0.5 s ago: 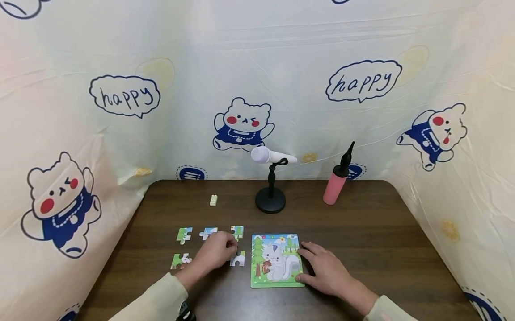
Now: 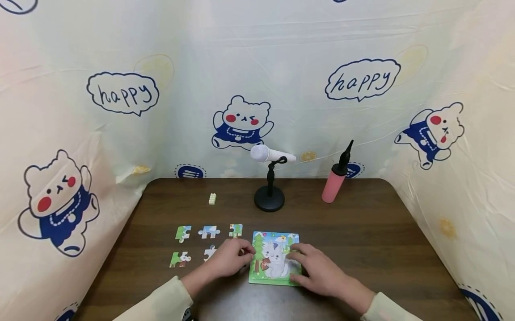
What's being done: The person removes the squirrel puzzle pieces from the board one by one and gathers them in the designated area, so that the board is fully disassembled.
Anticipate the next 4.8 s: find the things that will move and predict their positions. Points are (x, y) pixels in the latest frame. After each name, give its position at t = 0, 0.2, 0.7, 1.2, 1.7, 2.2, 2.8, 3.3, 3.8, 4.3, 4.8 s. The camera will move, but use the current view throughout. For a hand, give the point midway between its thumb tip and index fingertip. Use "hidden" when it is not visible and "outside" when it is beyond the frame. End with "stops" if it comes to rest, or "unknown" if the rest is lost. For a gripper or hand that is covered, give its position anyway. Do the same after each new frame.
green corner puzzle piece with brown acorn: (258, 271) (258, 271) (258, 271) (260, 273) (260, 273) (260, 273) (254, 268) (203, 277) (173, 286) stops
left hand: (247, 256) (252, 258) (254, 263) (254, 266) (256, 265) (257, 264) (245, 257) (198, 265) (168, 277) stops
right hand: (280, 268) (270, 282) (268, 289) stops

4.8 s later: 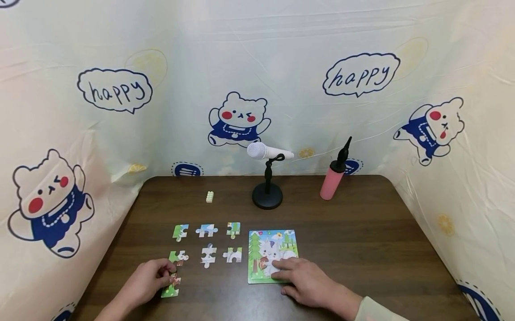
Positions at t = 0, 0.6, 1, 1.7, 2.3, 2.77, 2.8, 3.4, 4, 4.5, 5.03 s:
white edge puzzle piece with squirrel belly: (271, 271) (271, 271) (271, 271) (276, 272) (275, 272) (275, 272) (275, 272) (266, 267) (219, 279) (205, 284) (202, 284)
left hand: (166, 277) (218, 261) (255, 265) (267, 269) (266, 268) (266, 267) (266, 267) (257, 259) (212, 272) (198, 277) (193, 279)
right hand: (268, 285) (269, 286) (277, 282) (284, 283) stops

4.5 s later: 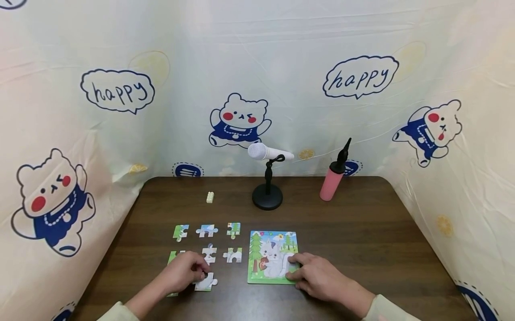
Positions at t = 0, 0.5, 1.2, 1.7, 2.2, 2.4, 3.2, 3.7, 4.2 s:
green corner puzzle piece with white tail base: (286, 272) (286, 272) (286, 272) (286, 272) (291, 272) (291, 272) (291, 273) (291, 272) (276, 270)
left hand: (198, 277) (194, 278) (215, 262) (263, 264) (277, 264) (279, 267) (281, 265) (282, 263) (271, 261)
right hand: (283, 282) (283, 282) (283, 282) (285, 283) (287, 268) stops

